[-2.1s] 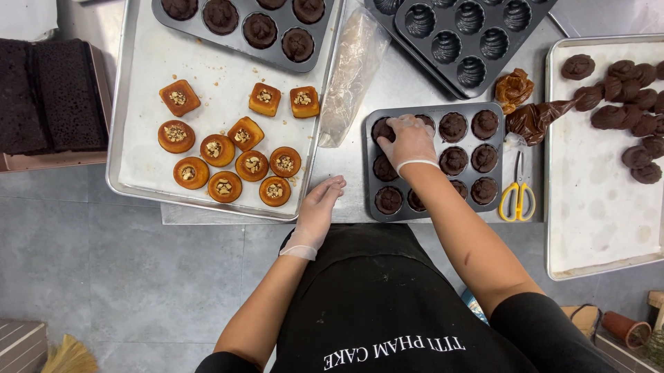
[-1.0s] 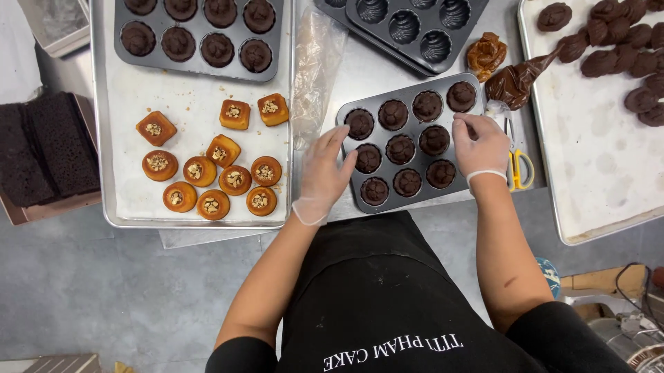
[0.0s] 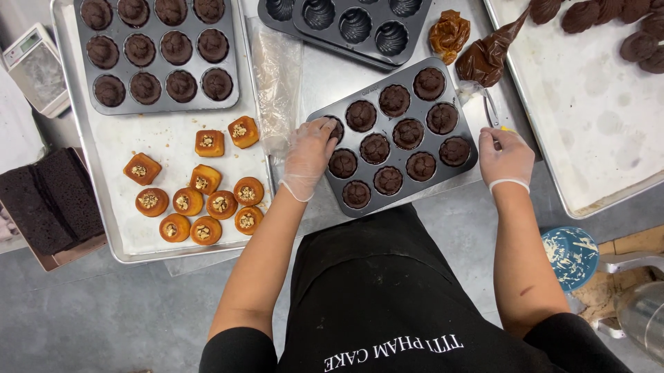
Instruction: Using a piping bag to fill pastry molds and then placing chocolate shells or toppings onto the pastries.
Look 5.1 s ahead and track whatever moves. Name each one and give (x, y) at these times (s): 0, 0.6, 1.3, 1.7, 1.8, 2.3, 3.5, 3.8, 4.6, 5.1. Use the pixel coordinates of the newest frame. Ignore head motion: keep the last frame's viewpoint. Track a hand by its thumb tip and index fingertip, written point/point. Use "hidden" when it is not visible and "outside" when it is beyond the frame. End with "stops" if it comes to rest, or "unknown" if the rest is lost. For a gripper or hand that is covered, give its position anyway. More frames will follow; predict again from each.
mold pan filled with chocolate madeleines: (392, 137) (392, 137) (392, 137) (392, 139) (387, 142) (373, 128) (375, 155) (376, 152) (346, 152) (347, 144)
baking sheet with chocolate madeleines: (589, 91) (589, 91) (589, 91) (589, 91) (589, 91) (589, 91) (589, 91) (589, 91) (589, 91) (590, 66)
left hand: (335, 141)/(333, 122) (334, 137)/(330, 119) (318, 180)/(314, 165) (327, 178)/(324, 168) (323, 175)/(323, 165) (309, 153)/(318, 146) (296, 179)/(299, 174) (299, 171)/(299, 166) (283, 160)/(273, 153) (395, 143)/(384, 120)
right hand: (484, 133)/(486, 130) (484, 134)/(487, 131) (493, 136)/(494, 133) (487, 136)/(484, 128) (482, 132)/(478, 124) (451, 110)/(447, 107) (451, 144)/(449, 141) (448, 149)/(446, 146) (420, 164)/(419, 163) (573, 203)/(547, 209)

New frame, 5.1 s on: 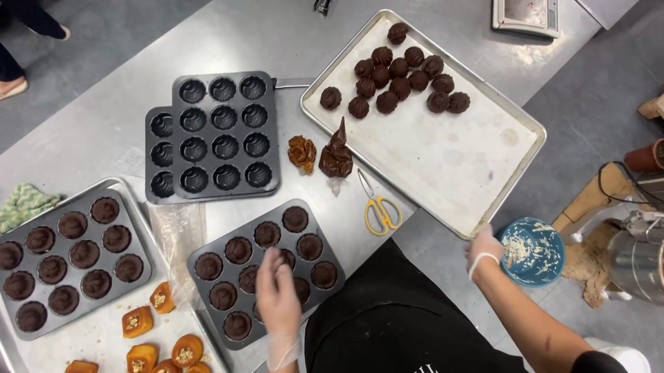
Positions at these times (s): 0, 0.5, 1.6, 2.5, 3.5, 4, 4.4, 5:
baking sheet with chocolate madeleines: (423, 122) (440, 109) stops
chocolate piping bag: (336, 156) (336, 156) (327, 171) (339, 167) (277, 372) outside outside outside
empty black madeleine mold pan: (224, 134) (224, 134) (224, 134) (224, 134) (233, 142) (234, 129) (313, 128) (395, 212)
yellow-handled scissors: (377, 205) (377, 205) (377, 205) (364, 192) (335, 144) stops
left hand: (286, 265)/(273, 248) (408, 162)/(376, 158) (338, 132)/(332, 138) (331, 164)/(328, 165) outside outside outside outside
right hand: (482, 222)/(469, 234) (526, 158)/(506, 163) (498, 138)/(493, 138) (361, 184)/(353, 181) (273, 163)/(285, 170) (265, 138)/(267, 138) (367, 109)/(359, 106) (409, 176)/(405, 180)

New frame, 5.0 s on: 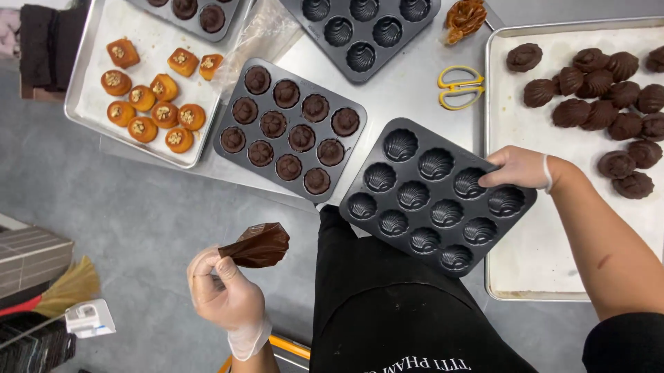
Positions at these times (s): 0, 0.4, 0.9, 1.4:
chocolate piping bag: (258, 247) (269, 256) (271, 245) (280, 232)
empty black madeleine mold pan: (436, 195) (422, 201) (402, 191) (413, 177)
left hand: (221, 253)/(222, 253) (241, 269)/(242, 269) (245, 257)/(244, 256) (257, 242)/(257, 243)
right hand: (483, 183)/(475, 183) (455, 178)/(449, 178) (428, 158)/(437, 148) (435, 141)/(446, 134)

